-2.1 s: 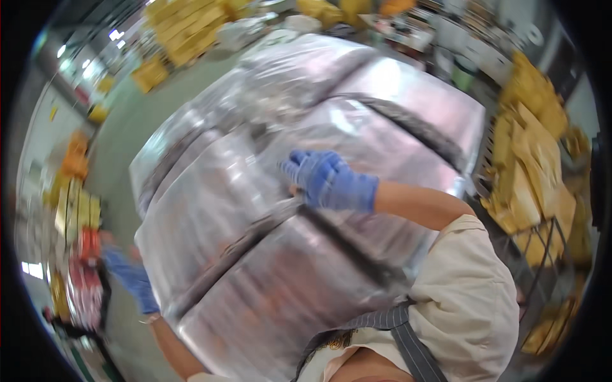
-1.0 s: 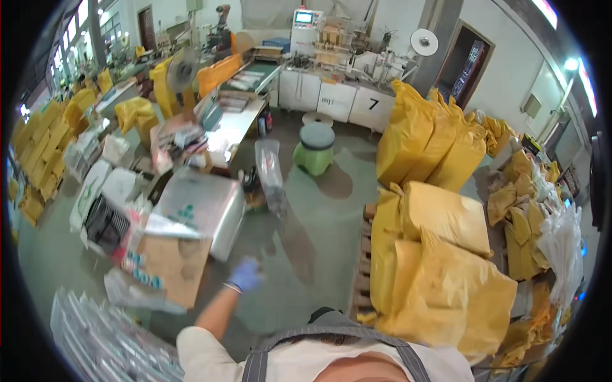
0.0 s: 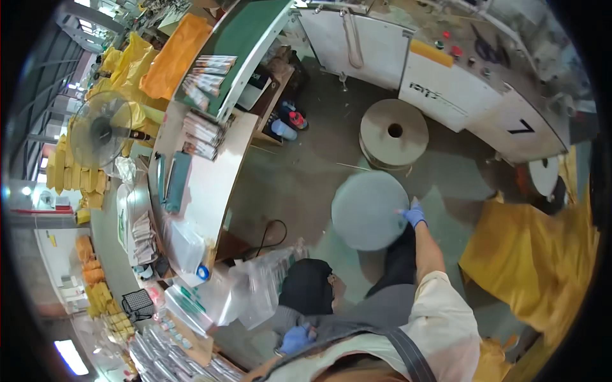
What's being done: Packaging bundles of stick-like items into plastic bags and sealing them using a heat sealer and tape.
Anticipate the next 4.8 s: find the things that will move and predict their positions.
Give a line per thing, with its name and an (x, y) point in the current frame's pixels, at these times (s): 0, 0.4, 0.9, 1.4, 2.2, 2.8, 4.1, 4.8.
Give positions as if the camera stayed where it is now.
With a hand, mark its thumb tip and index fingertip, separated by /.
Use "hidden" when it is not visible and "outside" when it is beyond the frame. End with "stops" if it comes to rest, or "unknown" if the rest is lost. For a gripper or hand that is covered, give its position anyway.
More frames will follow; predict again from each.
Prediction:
green stool with grey round seat: (369, 211) (339, 224) (333, 209) (327, 192) stops
loose wooden chopsticks: (356, 166) (356, 166) (356, 166) (356, 166) (356, 169) (343, 159) (279, 127) (279, 156)
left hand: (317, 330)/(311, 329) (308, 279)/(305, 283) (185, 143)/(182, 139) (247, 172)/(244, 163) (240, 166)/(234, 164) (237, 169)/(235, 164) (256, 129)/(263, 124) (252, 170)/(250, 162)
right hand: (398, 210)/(418, 195) (356, 217)/(363, 201) (245, 165)/(248, 166) (261, 164)/(262, 163) (351, 170)/(350, 175) (344, 161)/(346, 165) (255, 140)/(257, 148) (286, 141)/(286, 139)

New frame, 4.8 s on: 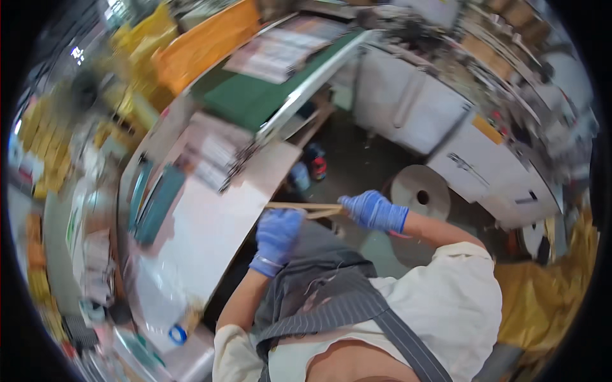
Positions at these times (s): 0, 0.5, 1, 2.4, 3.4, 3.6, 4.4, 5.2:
loose wooden chopsticks: (311, 208) (489, 109) hidden hidden hidden hidden hidden hidden
bundle of wrapped chopsticks: (215, 153) (215, 153) (215, 153) (168, 221) (220, 276) (227, 280) (235, 283) (227, 264)
small clear plastic bag: hidden hidden hidden (143, 300) (143, 300) (150, 302) (170, 294) (207, 265)
left hand: (301, 222)/(301, 209) (223, 121)/(211, 111) (265, 71)/(235, 72) (205, 243)/(156, 224) (193, 276)/(197, 271) (160, 303)/(157, 305) (197, 304)/(177, 303) (222, 301)/(211, 283)
right hand: (356, 193)/(355, 189) (501, 129)/(502, 125) (436, 142)/(427, 131) (195, 245)/(172, 197) (187, 250)/(190, 259) (191, 258)/(197, 265) (195, 266)/(201, 272) (250, 255)/(250, 254)

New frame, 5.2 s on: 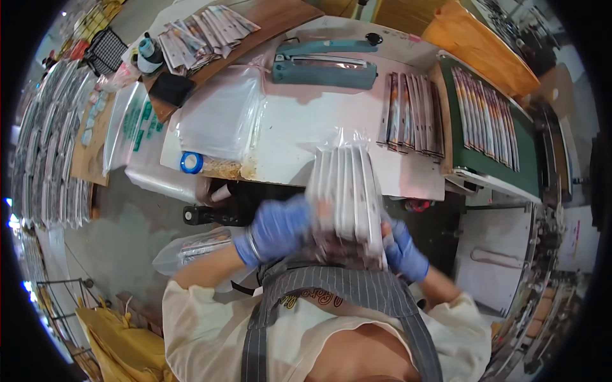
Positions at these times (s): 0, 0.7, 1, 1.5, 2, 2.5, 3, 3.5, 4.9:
bundle of wrapped chopsticks: (346, 202) (334, 98) (365, 124) (316, 119) (312, 123) stops
bundle of wrapped chopsticks: (413, 113) (413, 113) (413, 113) (413, 113) (413, 113) (411, 120) (389, 95) (389, 112) (309, 212)
small clear plastic bag: (344, 191) (331, 83) (364, 113) (318, 116) (312, 123) stops
small clear plastic bag: hidden hidden hidden hidden hidden hidden (220, 114) (220, 114) (253, 124)
teal heat sealer: (325, 67) (325, 67) (313, 56) (321, 67) stops
left hand: (301, 217)/(319, 200) (349, 129)/(334, 91) (366, 92)/(361, 86) (287, 110)/(285, 106) (307, 126)/(292, 96) (421, 108)/(388, 89) (386, 119)/(382, 88) (383, 147)/(394, 92) (245, 163)/(237, 147)
right hand: (373, 226)/(367, 220) (345, 61)/(352, 57) (361, 14)/(361, 17) (367, 50)/(366, 45) (483, 98)/(485, 98) (436, 102)/(452, 109) (394, 107)/(401, 87) (384, 130)/(404, 79) (282, 152)/(281, 159)

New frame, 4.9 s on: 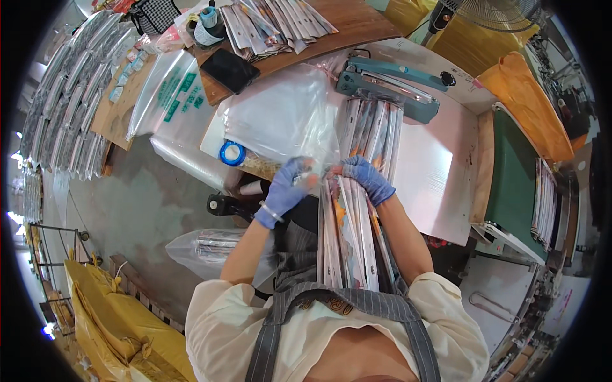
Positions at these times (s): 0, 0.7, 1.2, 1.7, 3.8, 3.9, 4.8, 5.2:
bundle of wrapped chopsticks: (371, 132) (371, 132) (371, 132) (371, 132) (236, 262) (243, 258) hidden hidden
bundle of wrapped chopsticks: (352, 234) (387, 241) (485, 194) (446, 175) (228, 270) (235, 265) hidden hidden
small clear plastic bag: (371, 132) (371, 132) (371, 132) (371, 132) (236, 262) (243, 258) hidden hidden
small clear plastic bag: (311, 129) (391, 227) (480, 184) (442, 167) (235, 263) (242, 258) hidden hidden
large clear sack of chopstick packs: (210, 251) (210, 251) (210, 251) (210, 251) (232, 262) (244, 260) (224, 283) (250, 305)
left hand: (297, 169)/(292, 150) (365, 249)/(390, 241) (473, 136)/(470, 140) (459, 162)/(455, 141) (203, 264)/(200, 246) (207, 269)/(200, 250) (192, 311)/(190, 316) (239, 333)/(232, 333)
right hand: (342, 169)/(337, 175) (403, 248)/(400, 233) (518, 213)/(525, 210) (473, 95)/(476, 95) (246, 279)/(227, 254) (239, 270)/(226, 241) (255, 250)/(255, 251) (245, 260)/(244, 260)

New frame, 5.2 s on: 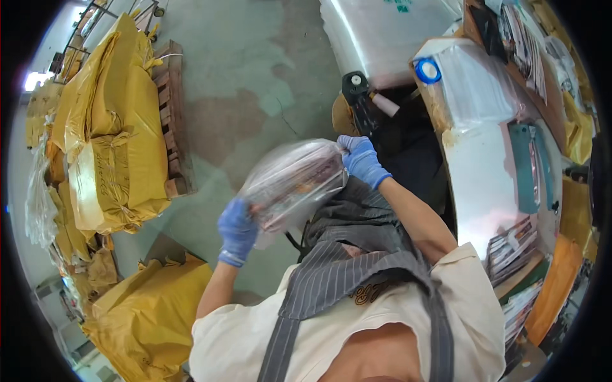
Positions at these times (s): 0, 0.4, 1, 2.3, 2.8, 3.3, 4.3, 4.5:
bundle of wrapped chopsticks: (512, 248) (512, 248) (512, 248) (511, 229) (501, 241) (528, 235) (436, 224) (434, 223)
small clear plastic bag: hidden hidden hidden hidden (506, 109) (506, 109) (485, 97) (497, 128)
large clear sack of chopstick packs: (292, 186) (282, 207) (331, 173) hidden hidden hidden (363, 183) (363, 183)
left hand: (261, 204)/(256, 198) (321, 209)/(301, 174) (373, 194)/(378, 175) (515, 247)/(517, 224) (468, 249)/(490, 237) (517, 256)/(538, 227) (481, 101)/(478, 96) (480, 166)/(477, 160)
right hand: (344, 147)/(343, 145) (323, 176)/(323, 175) (323, 164)/(323, 160) (517, 244)/(510, 238) (490, 262)/(504, 256) (527, 247)/(548, 235) (475, 187)/(468, 183) (473, 181)/(466, 178)

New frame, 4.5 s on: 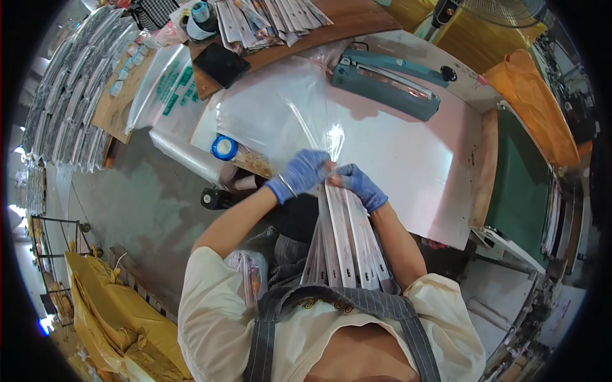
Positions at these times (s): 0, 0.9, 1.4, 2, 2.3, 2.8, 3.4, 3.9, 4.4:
bundle of wrapped chopsticks: (344, 239) (340, 253) (365, 238) (403, 185) (446, 166) (419, 168) (370, 140) stops
small clear plastic bag: (301, 119) (316, 151) (379, 182) (400, 202) (449, 165) (421, 164) (370, 140) stops
teal heat sealer: (387, 84) (387, 84) (387, 84) (387, 84) (387, 84) (389, 80) (384, 78) (350, 102) (350, 102)
large clear sack of chopstick packs: (247, 275) (247, 275) (247, 275) (247, 275) (247, 275) (247, 275) (247, 275) (242, 303) (231, 290)
black handheld bag stitching machine: (225, 198) (225, 198) (225, 198) (225, 198) (225, 198) (225, 198) (225, 198) (225, 198) (223, 214)
left hand: (327, 161)/(322, 158) (308, 217)/(321, 202) (356, 208)/(362, 206) (361, 176)/(365, 166) (408, 124)/(412, 122) (430, 144)/(422, 130) (313, 216)/(303, 199) (275, 265)/(253, 260) (252, 254)/(248, 247)
right hand: (333, 180)/(329, 182) (315, 194)/(312, 166) (392, 227)/(388, 201) (430, 221)/(434, 209) (458, 160)/(478, 150) (452, 63)/(456, 64) (436, 84)/(433, 79) (250, 198)/(241, 181) (233, 218)/(235, 208)

